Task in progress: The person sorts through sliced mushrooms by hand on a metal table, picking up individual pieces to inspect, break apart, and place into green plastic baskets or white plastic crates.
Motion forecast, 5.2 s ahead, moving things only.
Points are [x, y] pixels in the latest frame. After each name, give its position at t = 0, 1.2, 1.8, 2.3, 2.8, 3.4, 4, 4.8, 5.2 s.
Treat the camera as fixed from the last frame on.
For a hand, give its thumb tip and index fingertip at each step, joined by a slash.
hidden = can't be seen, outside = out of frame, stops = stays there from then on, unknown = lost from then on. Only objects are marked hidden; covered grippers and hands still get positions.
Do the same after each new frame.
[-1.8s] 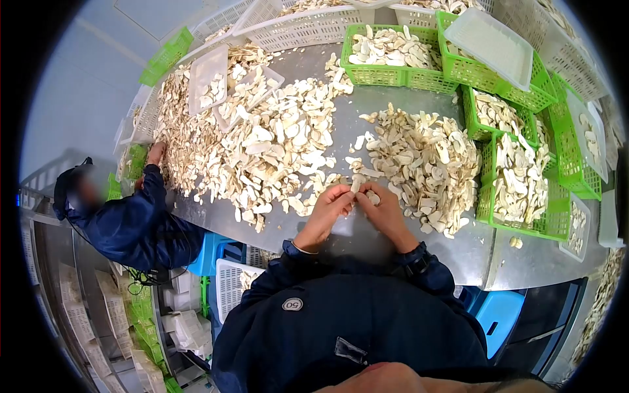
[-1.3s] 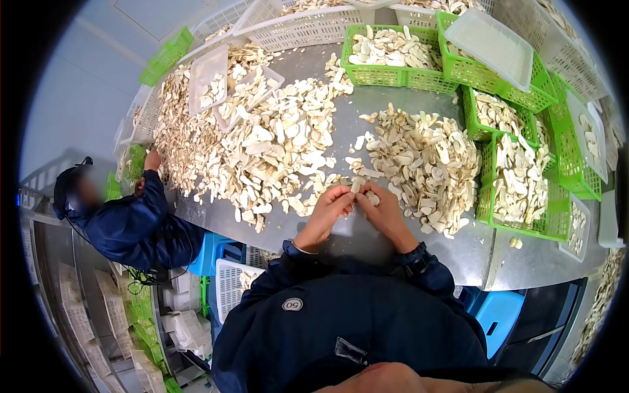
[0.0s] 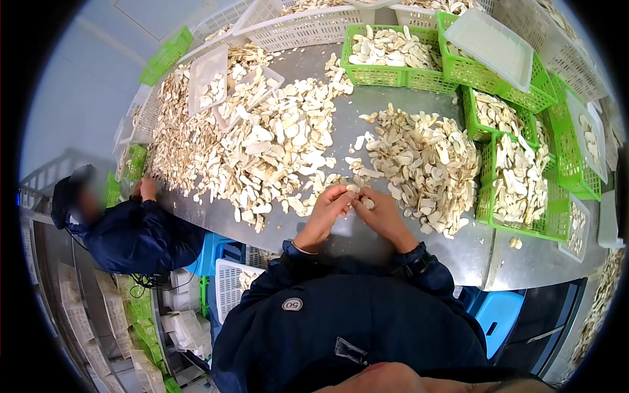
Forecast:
handful of pale mushroom slices: [368, 202] [366, 203] [366, 203] [376, 204] [377, 200] [387, 197] [388, 193] [401, 197] [397, 199]
left hand: [351, 193]/[356, 195] [351, 196]/[357, 196] [350, 197]/[356, 197] [351, 193]/[354, 202] [331, 181]/[338, 192] [356, 206]/[352, 190] [347, 195]/[344, 188] [365, 195]/[370, 182] [362, 194]/[362, 181]
right hand: [356, 202]/[358, 199] [356, 202]/[357, 199] [356, 202]/[357, 197] [376, 177]/[367, 175] [391, 172]/[370, 173] [397, 170]/[385, 172] [373, 180]/[370, 179] [405, 172]/[398, 168] [396, 176]/[393, 170]

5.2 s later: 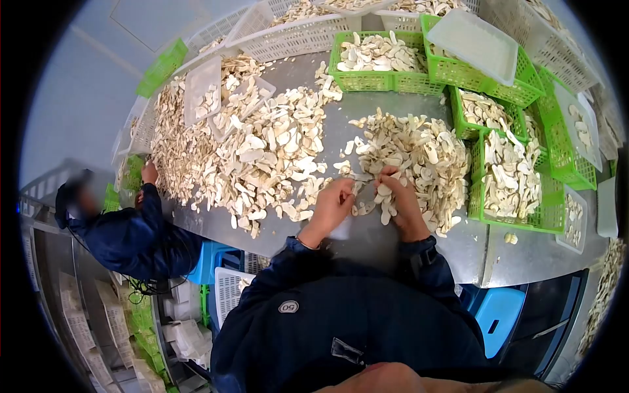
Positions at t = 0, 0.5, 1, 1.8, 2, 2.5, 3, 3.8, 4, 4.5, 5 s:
handful of pale mushroom slices: [386, 199] [379, 194] [375, 194] [395, 192] [394, 193] [395, 193] [389, 196] [387, 199] [382, 201] [383, 199] [371, 199]
left hand: [352, 196]/[352, 184] [352, 192]/[354, 188] [344, 189]/[343, 186] [354, 186]/[355, 180] [356, 187]/[355, 179] [371, 175]/[374, 170] [381, 152]/[375, 143] [305, 192]/[304, 185] [326, 197]/[325, 186] [340, 194]/[347, 183] [340, 205]/[343, 197]
right hand: [384, 177]/[382, 172] [362, 190]/[360, 187] [361, 194]/[360, 191] [401, 171]/[398, 163] [402, 170]/[400, 161] [403, 169]/[398, 163] [394, 174]/[387, 171] [391, 173]/[388, 168] [383, 177]/[379, 173] [386, 173]/[382, 169] [354, 195]/[352, 191]

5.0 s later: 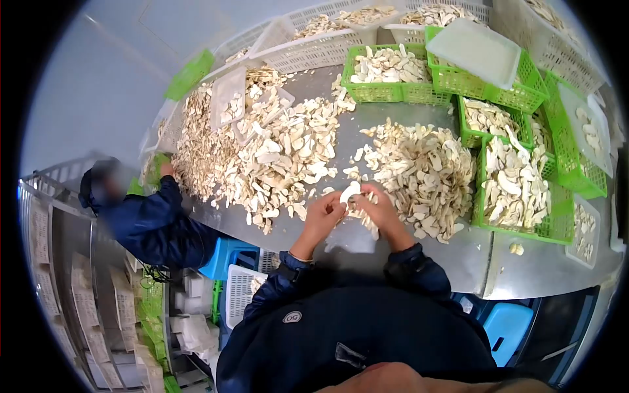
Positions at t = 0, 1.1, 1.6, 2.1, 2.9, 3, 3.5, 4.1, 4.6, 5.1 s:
handful of pale mushroom slices: [374, 201] [245, 271] hidden hidden hidden hidden hidden hidden hidden hidden
left hand: [344, 205]/[347, 198] [304, 275]/[304, 266] [286, 255]/[291, 245] [290, 238]/[287, 237] [305, 204]/[298, 216] [305, 203]/[297, 215] [302, 203]/[294, 214] [151, 185]/[146, 180] [72, 132]/[57, 125] [79, 134]/[65, 119]
right hand: [357, 197]/[356, 193] [224, 253]/[228, 250] [220, 280]/[221, 267] [308, 214]/[304, 213] [318, 217]/[317, 211] [324, 202]/[328, 198] [421, 115]/[417, 122] [498, 126]/[497, 136] [398, 131]/[384, 90] [237, 375]/[246, 375]

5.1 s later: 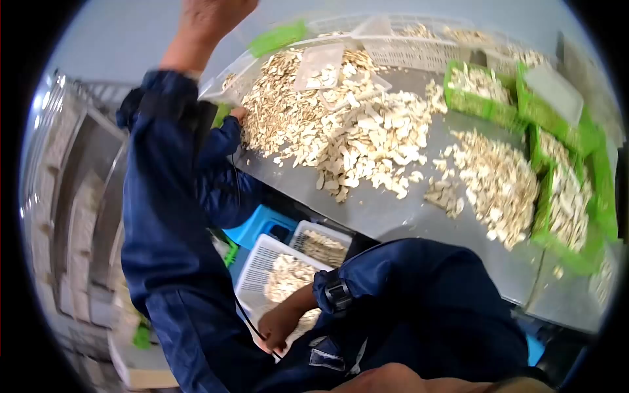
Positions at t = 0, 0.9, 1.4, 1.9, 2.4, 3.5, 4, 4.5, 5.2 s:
left hand: outside [277, 341]/[281, 340] [290, 330]/[293, 330] [319, 268]/[327, 260] [385, 225]/[404, 210] [397, 199]/[405, 193] [396, 201]/[402, 196] stops
right hand: [266, 354]/[274, 356] [285, 331]/[292, 332] [283, 321]/[286, 321] [320, 312]/[323, 307] [391, 266]/[387, 278] [434, 177]/[437, 186] [432, 155]/[433, 150] [450, 147]/[450, 150] [428, 166]/[431, 166]

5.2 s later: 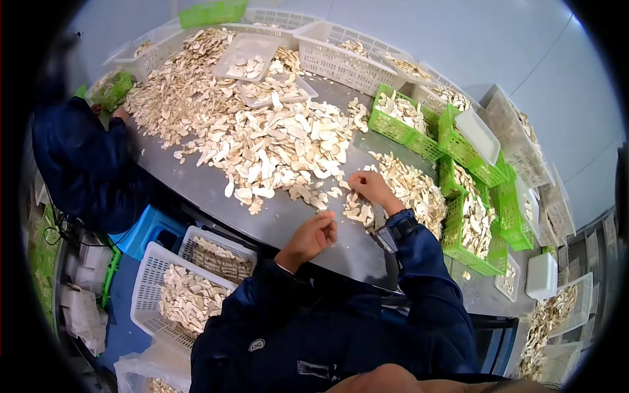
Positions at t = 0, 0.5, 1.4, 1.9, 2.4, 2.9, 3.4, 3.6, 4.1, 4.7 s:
small cream mushroom slice: hidden hidden [333, 201] [324, 213] [320, 211] [321, 210] [323, 211] [323, 211] [323, 222] [316, 229]
left hand: [325, 219]/[333, 216] [327, 220]/[333, 217] [323, 217]/[325, 209] [321, 215]/[324, 216] [323, 216]/[330, 207] [324, 217]/[331, 210] [324, 217]/[332, 210] [325, 217]/[332, 210] [319, 216]/[321, 203] [316, 215]/[319, 203]
right hand: [351, 183]/[353, 183] [350, 187]/[352, 185] [340, 195]/[340, 195] [329, 221]/[325, 208] [326, 223]/[319, 204] [324, 223]/[331, 213] [325, 224]/[333, 215] [327, 224]/[334, 214] [345, 193]/[344, 185] [340, 185]/[339, 181]

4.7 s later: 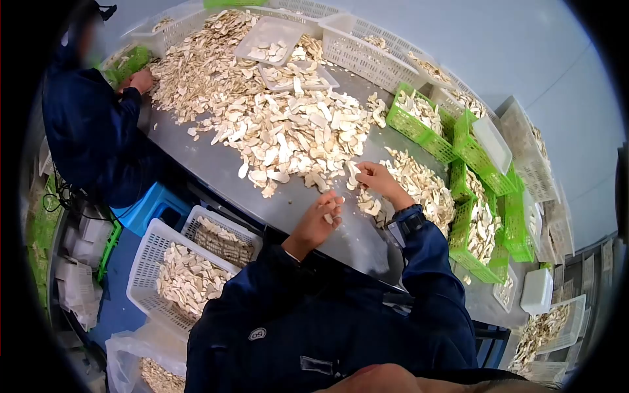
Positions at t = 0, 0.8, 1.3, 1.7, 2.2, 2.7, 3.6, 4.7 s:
long curved white mushroom slice: hidden hidden [347, 170] [345, 196] [338, 211] [329, 209] [323, 217] [333, 206]
left hand: [331, 205]/[333, 192] [326, 199]/[334, 194] [329, 203]/[335, 199] [332, 202]/[338, 200] [333, 203]/[343, 199] [327, 198]/[337, 193] [325, 203]/[333, 199] [321, 196]/[322, 194]
right hand: [356, 177]/[354, 173] [332, 158]/[338, 156] [359, 165]/[356, 173] [354, 185]/[350, 192] [344, 199]/[342, 196] [338, 173]/[340, 163] [327, 170]/[330, 160] [350, 203]/[351, 197]

